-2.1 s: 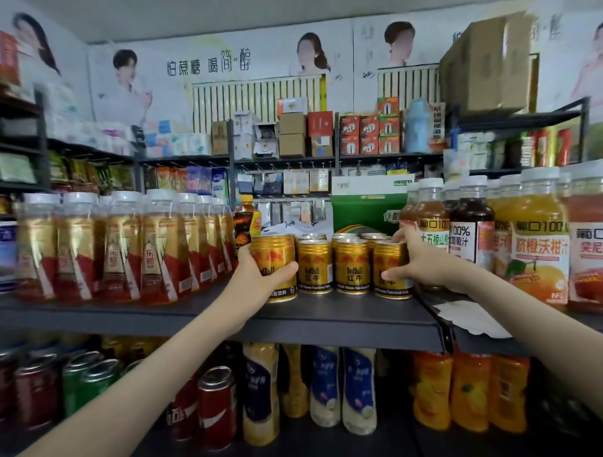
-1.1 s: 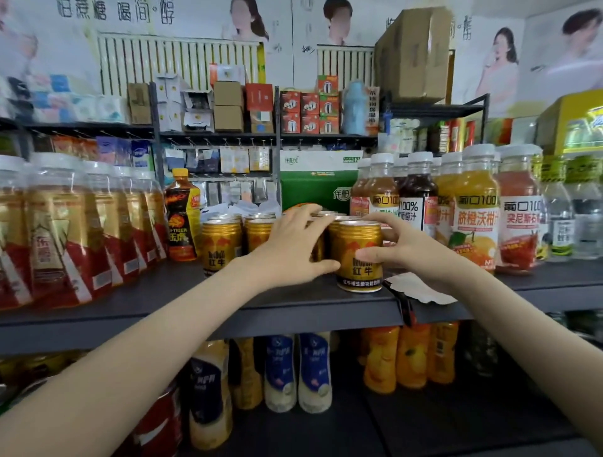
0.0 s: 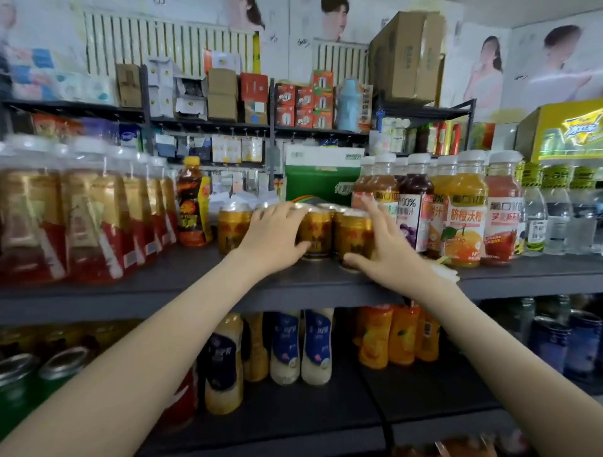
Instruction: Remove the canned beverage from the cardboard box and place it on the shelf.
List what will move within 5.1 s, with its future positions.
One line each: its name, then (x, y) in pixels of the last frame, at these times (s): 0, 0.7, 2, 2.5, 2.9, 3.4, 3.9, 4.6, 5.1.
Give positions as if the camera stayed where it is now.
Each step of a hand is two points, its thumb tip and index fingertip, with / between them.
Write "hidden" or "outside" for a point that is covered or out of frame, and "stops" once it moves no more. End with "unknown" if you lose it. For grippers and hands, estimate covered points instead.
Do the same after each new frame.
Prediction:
right hand: (343, 255)/(360, 195) outside outside outside outside outside outside unknown

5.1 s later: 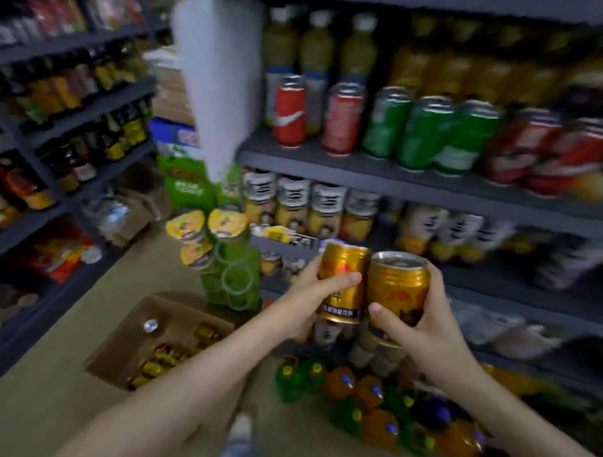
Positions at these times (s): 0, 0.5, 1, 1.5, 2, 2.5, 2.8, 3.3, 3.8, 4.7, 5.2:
gold Red Bull can: (343, 283) outside outside outside outside outside stops
gold Red Bull can: (397, 297) outside outside outside outside outside stops
gold Red Bull can: (221, 346) (221, 346) (221, 346) (221, 346) (221, 346) (221, 346) (221, 346) (221, 346) (221, 346) (183, 338) (179, 276)
left hand: (359, 280)/(352, 258) outside outside outside outside outside (536, 124)/(521, 72) (115, 370)/(99, 358) (153, 393)/(142, 389) (169, 341)/(166, 332) (166, 274)/(164, 256)
right hand: (370, 309)/(399, 251) outside outside outside outside outside (529, 132)/(546, 68) (194, 310)/(177, 287) (202, 340)/(197, 326) (175, 341)/(180, 333) (164, 277)/(175, 267)

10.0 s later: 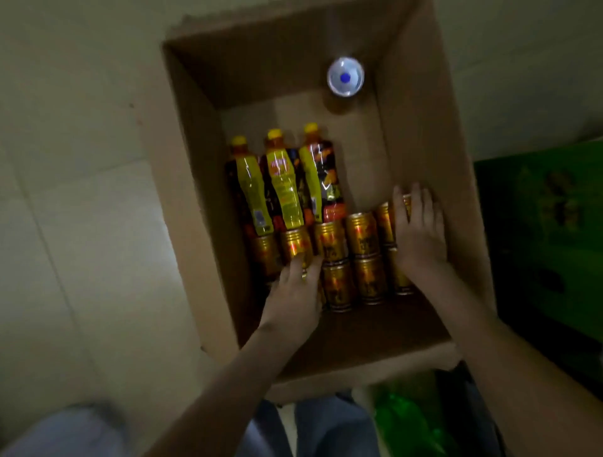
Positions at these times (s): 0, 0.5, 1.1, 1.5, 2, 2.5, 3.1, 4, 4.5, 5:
gold Red Bull can: (407, 209) (335, 262) (298, 249) (291, 247) hidden hidden hidden hidden hidden hidden
gold Red Bull can: (385, 224) (385, 224) (383, 207) (392, 216) hidden hidden hidden hidden hidden hidden
left hand: (319, 288)/(317, 246) (358, 256)/(336, 230) (311, 237)/(295, 228) (305, 233)/(288, 228) unknown
right hand: (400, 251)/(403, 185) (324, 300)/(345, 222) (394, 237)/(371, 194) (388, 251)/(403, 183) unknown

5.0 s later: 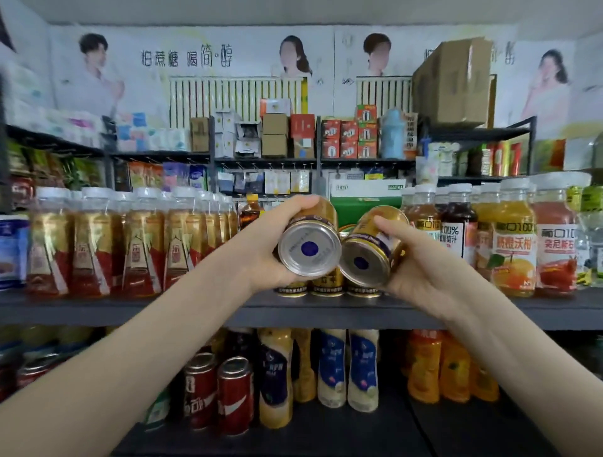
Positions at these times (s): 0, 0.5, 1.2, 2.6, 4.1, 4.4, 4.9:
gold Red Bull can: (310, 237) (272, 191) (286, 218) (287, 215) hidden hidden hidden
gold Red Bull can: (373, 247) (339, 186) (321, 217) (310, 214) hidden hidden hidden
left hand: (323, 204)/(327, 221) (289, 179)/(281, 186) (297, 221)/(289, 209) (293, 217)/(280, 187) unknown
right hand: (371, 222)/(361, 227) (320, 178)/(332, 175) (313, 223)/(314, 212) (314, 207)/(311, 180) outside outside outside

